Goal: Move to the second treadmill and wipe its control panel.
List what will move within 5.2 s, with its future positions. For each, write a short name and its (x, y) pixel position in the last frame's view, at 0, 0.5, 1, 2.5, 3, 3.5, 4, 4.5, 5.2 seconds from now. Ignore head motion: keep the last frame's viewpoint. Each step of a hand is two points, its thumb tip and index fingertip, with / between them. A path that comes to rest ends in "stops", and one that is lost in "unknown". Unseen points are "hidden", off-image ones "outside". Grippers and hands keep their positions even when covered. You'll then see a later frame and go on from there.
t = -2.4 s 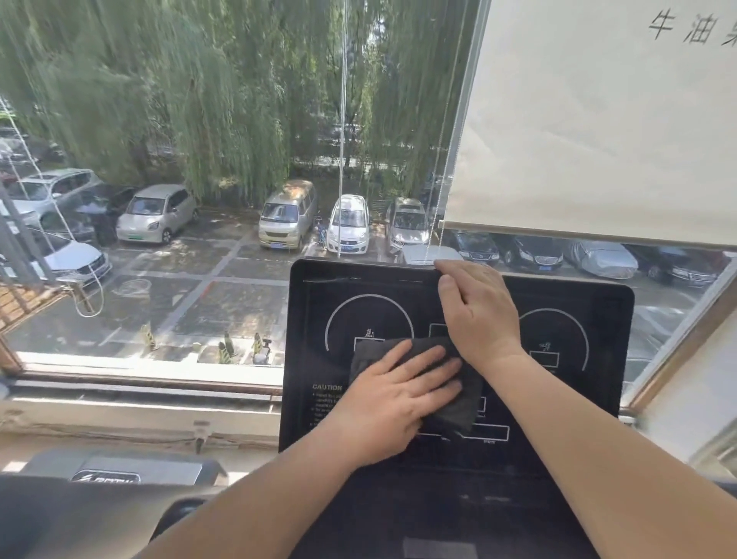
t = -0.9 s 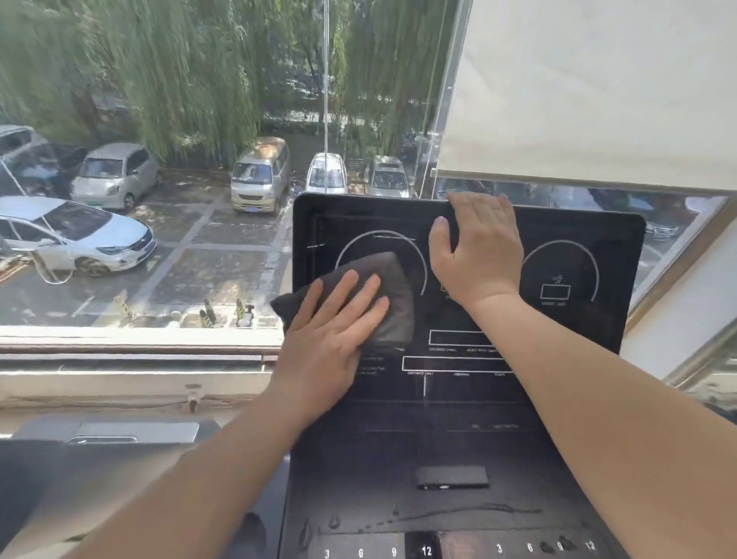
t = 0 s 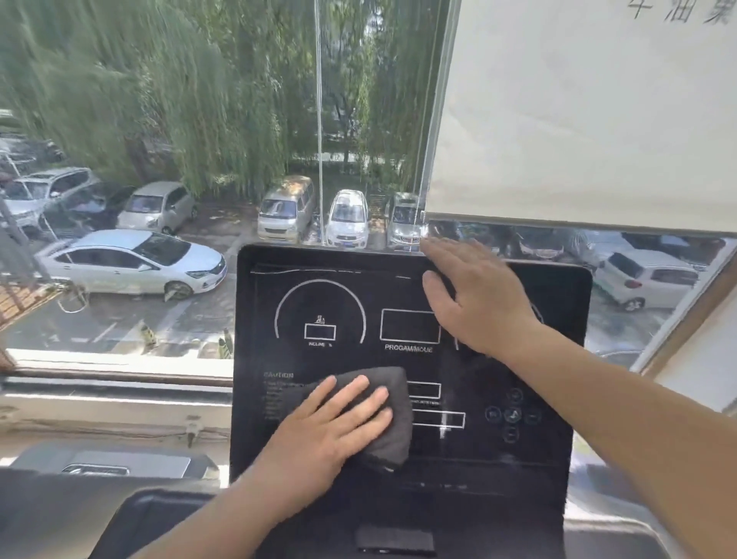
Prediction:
dark gray towel: (359, 413) (424, 372) (440, 348) (527, 291) (525, 327) (542, 451) (535, 453) (513, 420) (415, 492)
left hand: (334, 443)/(381, 410) (419, 405)/(454, 359) (439, 383)/(472, 336) (534, 322)/(566, 276) (522, 344)/(565, 322) (533, 464)/(558, 464) (531, 469)/(567, 458) (512, 447)/(545, 428) (393, 516)/(406, 484)
right hand: (433, 269)/(424, 239) (495, 269)/(479, 256) (500, 268)/(483, 253) (612, 249)/(564, 266) (597, 260)/(559, 262) (575, 282)/(562, 260) (576, 281)/(561, 259) (580, 392)/(547, 401) (575, 439)/(548, 430)

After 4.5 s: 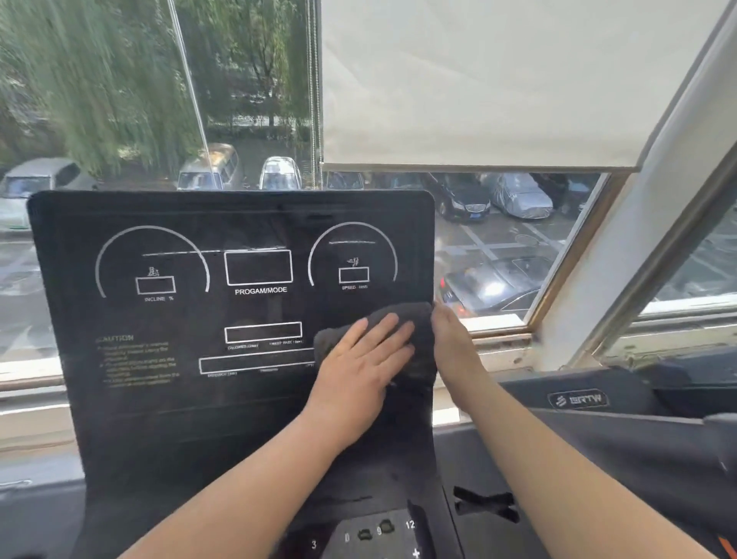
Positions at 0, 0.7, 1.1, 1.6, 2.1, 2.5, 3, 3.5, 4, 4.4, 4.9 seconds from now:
dark gray towel: (378, 346) (281, 429) (330, 422) (299, 430) (314, 425) (367, 433) (279, 438) (100, 533) (110, 548) outside outside
left hand: (377, 371)/(406, 348) (255, 454)/(273, 424) (310, 453)/(323, 434) (273, 468)/(289, 443) (295, 462)/(306, 445) (365, 459)/(384, 438) (247, 467)/(273, 437) outside/(96, 518) outside/(147, 518) outside/(188, 516) outside
right hand: (433, 311)/(411, 324) (433, 354)/(417, 351) (440, 359)/(430, 359) (437, 362)/(436, 360) (436, 363)/(437, 360) (438, 361)/(432, 359) (374, 395)/(371, 399) (224, 491)/(213, 501) (230, 542)/(216, 549) (261, 551)/(250, 557) (217, 547)/outside

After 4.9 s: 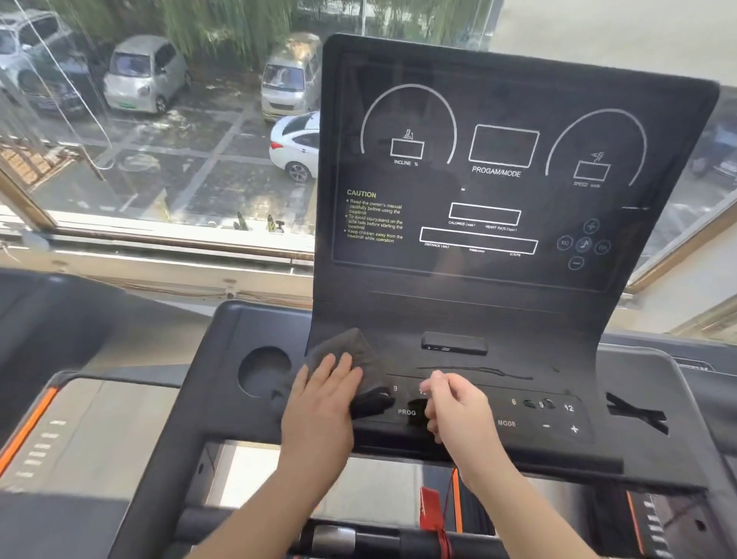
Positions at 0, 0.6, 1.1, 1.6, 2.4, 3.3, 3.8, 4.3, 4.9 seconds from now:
dark gray towel: (336, 376) (348, 403) (392, 389) (437, 395) (516, 392) (578, 437) (574, 380) (595, 423) (551, 379)
left hand: (341, 418)/(361, 381) (294, 386)/(303, 377) (298, 386)/(309, 379) (298, 386)/(309, 380) (415, 395)/(430, 390) (557, 465)/(570, 423) (560, 387)/(576, 375) (585, 442)/(600, 412) (538, 397)/(557, 371)
right hand: (434, 375)/(421, 392) (339, 448)/(359, 394) (389, 407)/(410, 398) (434, 405)/(450, 394) (522, 410)/(532, 396) (575, 457)/(558, 421) (607, 366)/(590, 376) (620, 352)/(603, 375) (611, 354)/(593, 369)

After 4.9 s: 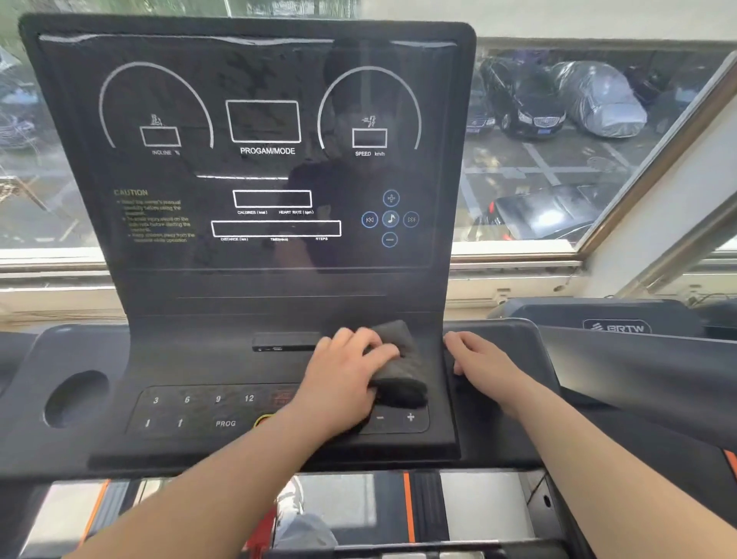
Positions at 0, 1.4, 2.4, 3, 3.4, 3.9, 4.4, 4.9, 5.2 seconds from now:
dark gray towel: (386, 367) (430, 427) (281, 329) (194, 364) (234, 380) (363, 400) (437, 438) (435, 460) (423, 423)
left hand: (370, 388)/(394, 356) (418, 471)/(435, 424) (264, 358)/(294, 329) (179, 398)/(193, 358) (219, 393)/(233, 369) (350, 401)/(357, 376) (420, 462)/(437, 422) (411, 497)/(433, 454) (421, 401)/(427, 398)
right hand: (450, 331)/(440, 349) (452, 320)/(441, 344) (323, 323)/(331, 353) (264, 347)/(276, 375) (326, 352)/(334, 385) (459, 375)/(446, 395) (473, 370)/(458, 387) (467, 376)/(460, 394) (494, 357)/(464, 376)

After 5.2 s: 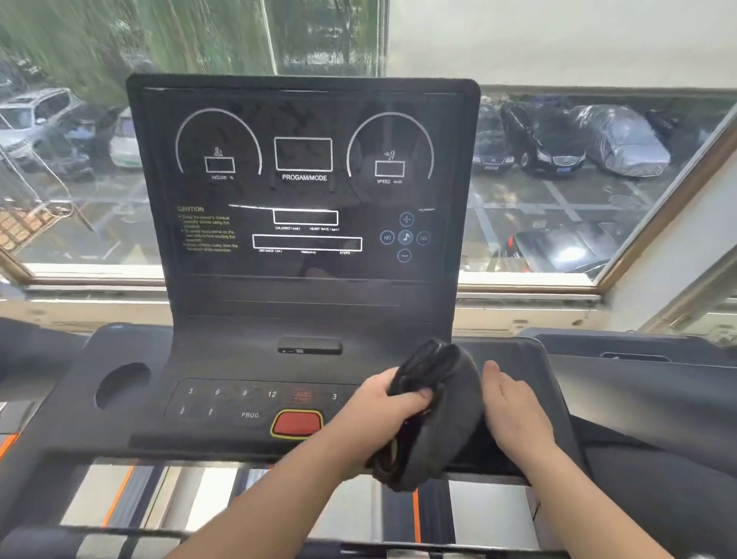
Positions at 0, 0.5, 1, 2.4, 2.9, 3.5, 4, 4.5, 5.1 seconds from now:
dark gray towel: (428, 415) (425, 365) (447, 415) (208, 382) (271, 335) (455, 299) (329, 322) (413, 302) (445, 201)
left hand: (428, 395)/(433, 394) (420, 398)/(435, 366) (451, 452)/(463, 431) (208, 403)/(220, 378) (264, 367)/(279, 338) (439, 319)/(454, 305) (321, 311)/(324, 295) (392, 317)/(404, 299) (444, 207)/(443, 177)
right hand: (497, 364)/(471, 383) (479, 369)/(471, 370) (484, 385)/(471, 366) (243, 389)/(224, 387) (351, 326)/(365, 310) (501, 287)/(462, 297) (455, 275)/(442, 284) (468, 222)/(447, 241) (506, 188)/(460, 201)

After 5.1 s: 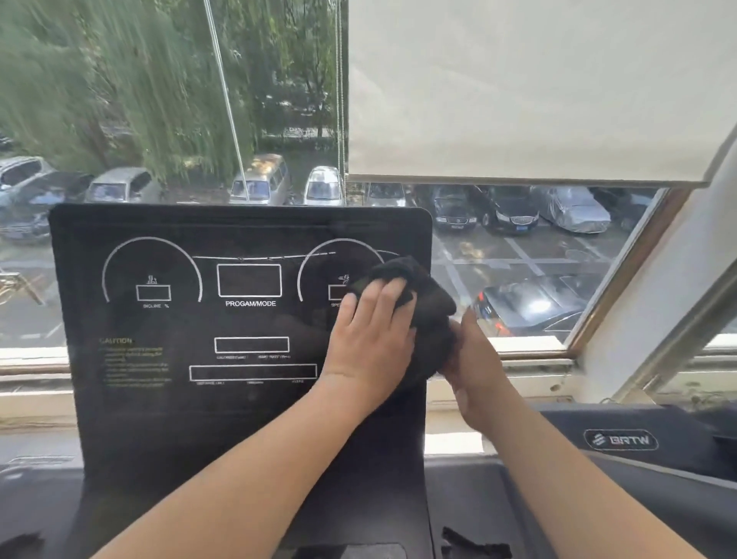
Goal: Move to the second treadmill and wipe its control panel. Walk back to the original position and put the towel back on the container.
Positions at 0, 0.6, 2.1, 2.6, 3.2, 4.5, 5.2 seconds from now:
dark gray towel: (405, 323) (360, 304) (120, 277) (141, 497) outside hidden hidden
left hand: (404, 329)/(402, 297) (349, 312)/(351, 279) (114, 287)/(115, 254) (136, 507)/(133, 473) outside unknown
right hand: (467, 310)/(422, 318) (432, 347)/(422, 344) (167, 372)/(152, 379) (168, 493)/(146, 510) outside unknown

